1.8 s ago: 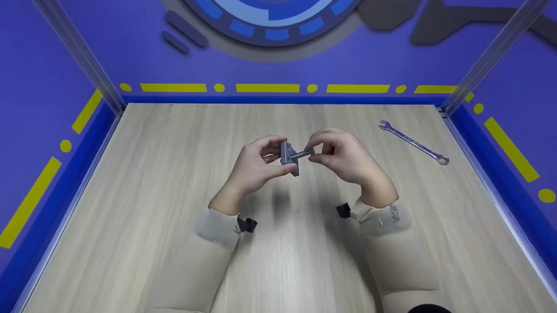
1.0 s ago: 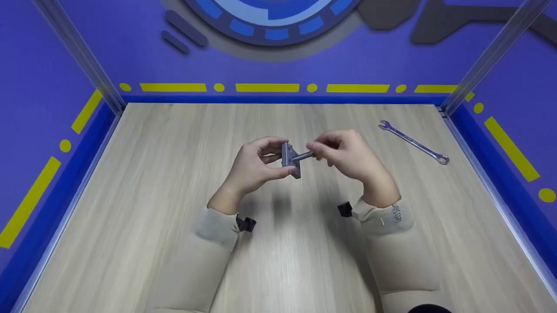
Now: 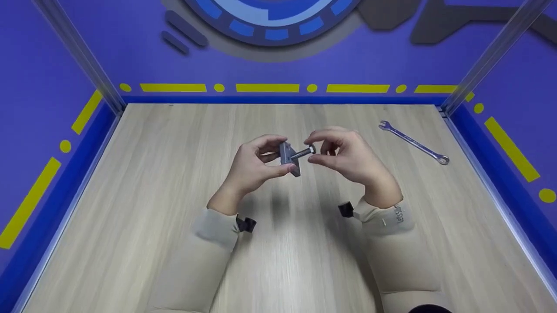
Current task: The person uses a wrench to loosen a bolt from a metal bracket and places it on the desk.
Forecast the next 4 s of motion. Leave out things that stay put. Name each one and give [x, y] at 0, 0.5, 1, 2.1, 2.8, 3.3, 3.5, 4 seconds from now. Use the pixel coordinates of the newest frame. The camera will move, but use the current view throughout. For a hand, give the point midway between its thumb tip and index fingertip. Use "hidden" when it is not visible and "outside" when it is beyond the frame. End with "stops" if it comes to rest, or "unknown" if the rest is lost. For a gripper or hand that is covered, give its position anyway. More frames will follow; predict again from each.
right hand: [310, 155] [314, 156] [312, 156] [311, 153] [313, 154] [315, 140] [314, 150] [311, 154]

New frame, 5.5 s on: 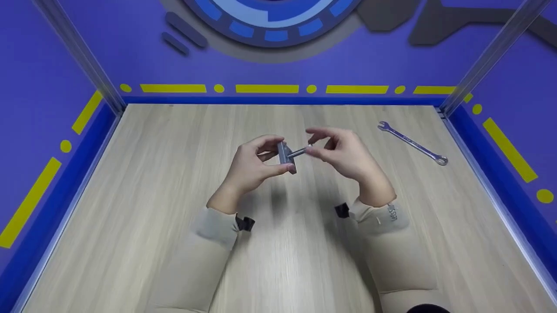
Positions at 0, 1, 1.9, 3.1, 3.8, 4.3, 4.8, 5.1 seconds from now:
gray metal bracket: [285, 156] [287, 166] [286, 165] [286, 166] [284, 167] [286, 168] [283, 165] [282, 167]
silver hex bolt: [299, 152] [302, 163] stops
left hand: [292, 156] [293, 168] [293, 167] [294, 166] [292, 166] [294, 169] [291, 166] [289, 167]
right hand: [308, 147] [311, 165] [311, 162] [312, 163] [313, 157] [316, 165] [311, 163] [310, 163]

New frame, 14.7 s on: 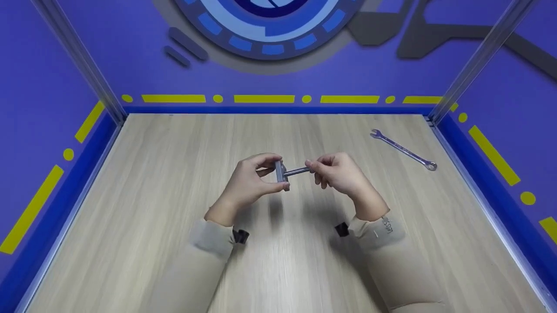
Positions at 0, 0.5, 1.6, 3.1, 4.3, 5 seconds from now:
left hand: [289, 175] [287, 173] [288, 174] [289, 175] [286, 172] [276, 166]

